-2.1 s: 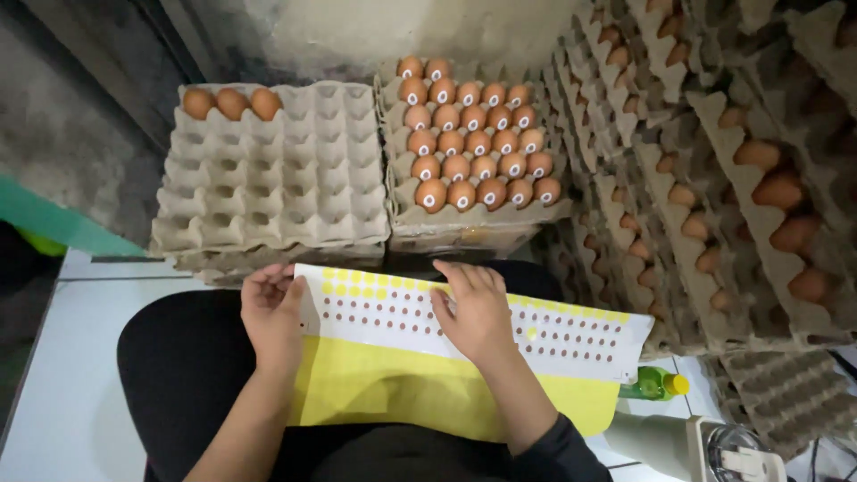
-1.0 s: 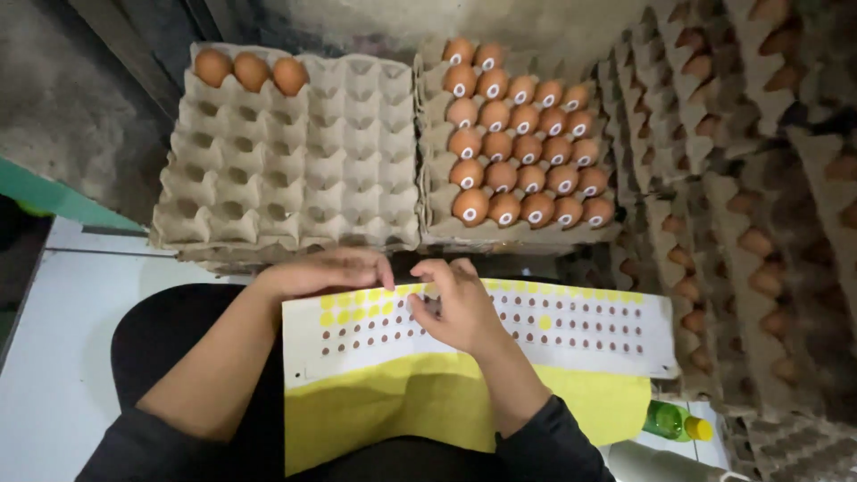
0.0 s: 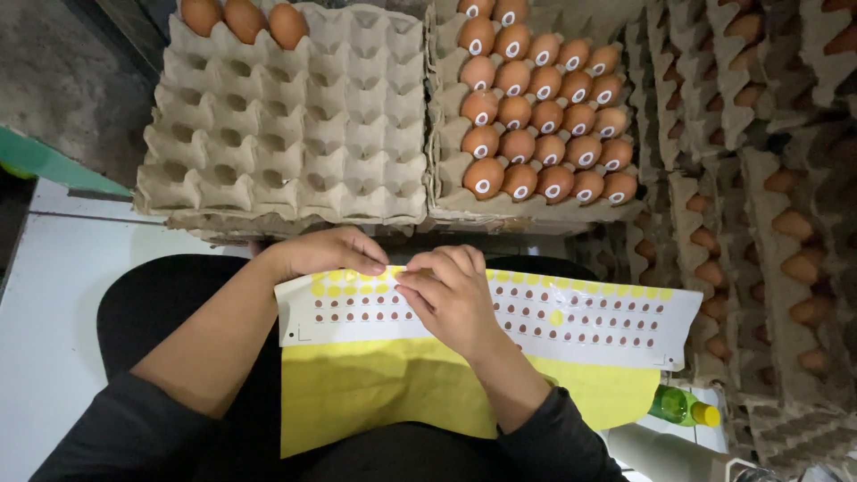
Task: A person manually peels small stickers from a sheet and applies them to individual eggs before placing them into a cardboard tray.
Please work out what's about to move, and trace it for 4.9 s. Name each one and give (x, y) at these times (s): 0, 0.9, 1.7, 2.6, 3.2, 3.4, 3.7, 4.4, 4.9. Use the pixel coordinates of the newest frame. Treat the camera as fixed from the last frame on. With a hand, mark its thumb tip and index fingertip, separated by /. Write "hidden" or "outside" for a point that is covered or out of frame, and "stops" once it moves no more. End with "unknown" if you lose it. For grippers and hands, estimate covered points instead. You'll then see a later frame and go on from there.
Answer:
white and yellow sticker sheet: (469, 345) (458, 329) (459, 292) (465, 294) (474, 317) stops
brown egg: (287, 25) (287, 25) (287, 25) (287, 25) (287, 25) (287, 25) (287, 25) (275, 8) (241, 2)
small oval sticker: (398, 284) (398, 261) (406, 218) (451, 174) (433, 169) (401, 170) (369, 173) (373, 184) (377, 178)
left hand: (377, 264)/(384, 268) (326, 209)/(367, 231) (313, 172)/(335, 194) (306, 178)/(376, 213) (260, 192)/(308, 188) (255, 198)/(284, 178) (262, 185)/(289, 155) (259, 6)/outside (227, 4)/outside
right hand: (398, 281)/(398, 279) (398, 260)/(398, 251) (410, 217)/(409, 208) (440, 234)/(456, 184) (440, 245)/(438, 172) (411, 236)/(409, 176) (385, 235)/(382, 180) (388, 241)/(382, 189) (387, 237)/(380, 177)

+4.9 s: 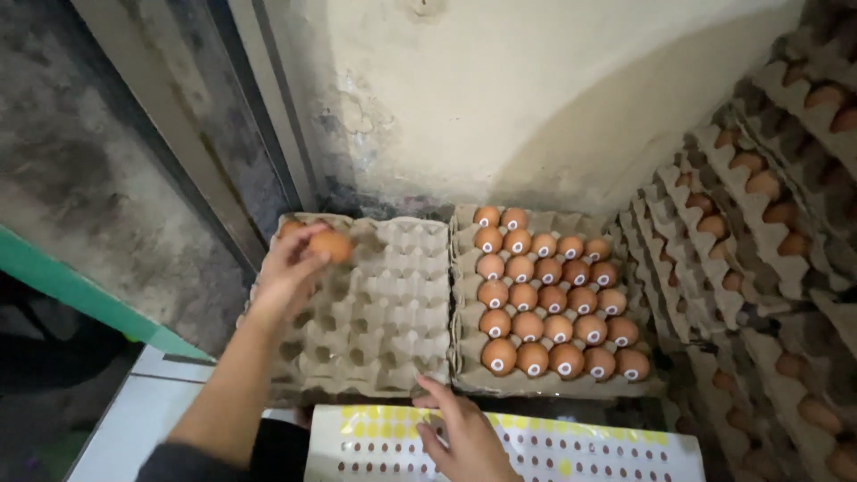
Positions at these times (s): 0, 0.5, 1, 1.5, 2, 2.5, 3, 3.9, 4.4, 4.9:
brown egg: (331, 246) (402, 407) (428, 434) stops
small oval sticker: (418, 376) (441, 386) (443, 445) (439, 449) (436, 445) (437, 445) (438, 450) (434, 450) stops
left hand: (324, 260)/(323, 229) (378, 407)/(396, 382) (409, 434)/(425, 410) (413, 433)/(426, 414) (416, 439)/(423, 412) (417, 437)/(424, 411) (419, 438)/(425, 413) (437, 463)/(430, 419) (436, 457)/(431, 418) (432, 452)/(429, 417)
right hand: (424, 431)/(420, 378) (452, 416)/(450, 394) (450, 433)/(448, 434) (441, 431)/(446, 442) (443, 438)/(444, 441) (443, 440)/(446, 445) (444, 442)/(445, 446) (440, 446)/(442, 448) (453, 441)/(437, 447) (449, 442)/(432, 441)

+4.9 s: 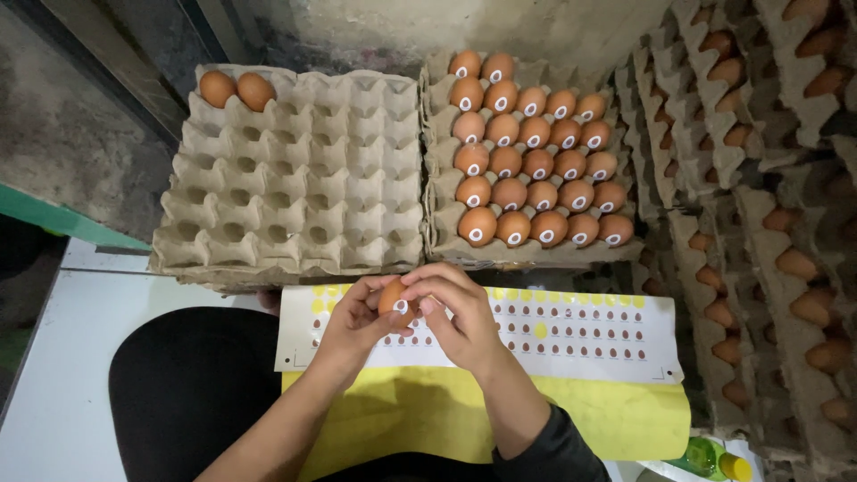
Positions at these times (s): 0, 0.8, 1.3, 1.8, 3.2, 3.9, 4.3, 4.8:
left hand: (404, 314)/(400, 282) (386, 306)/(381, 276) (388, 308)/(381, 275) (396, 312)/(385, 276) (388, 314)/(381, 275) (404, 325)/(396, 280) (407, 329)/(400, 283) (401, 326)/(397, 281)
right hand: (423, 298)/(404, 300) (403, 303)/(398, 283) (409, 302)/(395, 293) (417, 301)/(397, 284) (420, 307)/(391, 306) (407, 303)/(402, 273) stops

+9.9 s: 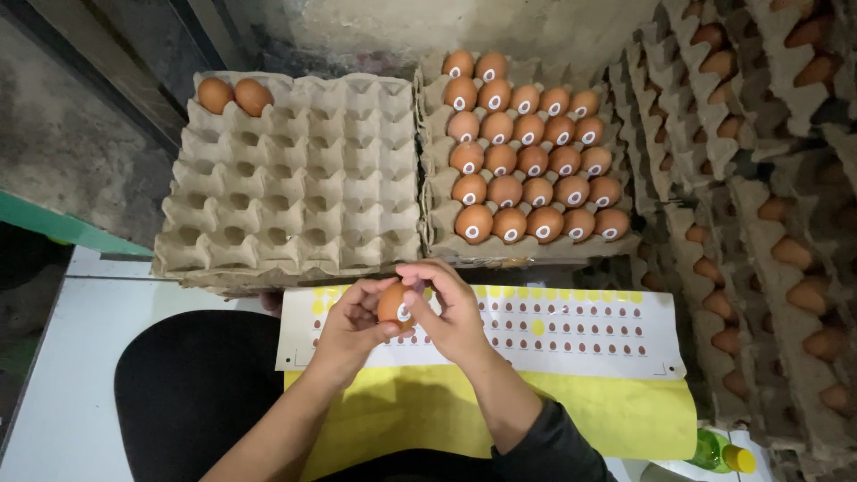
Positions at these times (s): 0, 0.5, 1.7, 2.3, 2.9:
left hand: (406, 330)/(396, 282) (402, 332)/(393, 285) (393, 324)/(390, 281) (389, 318)/(388, 279) (399, 326)/(390, 278)

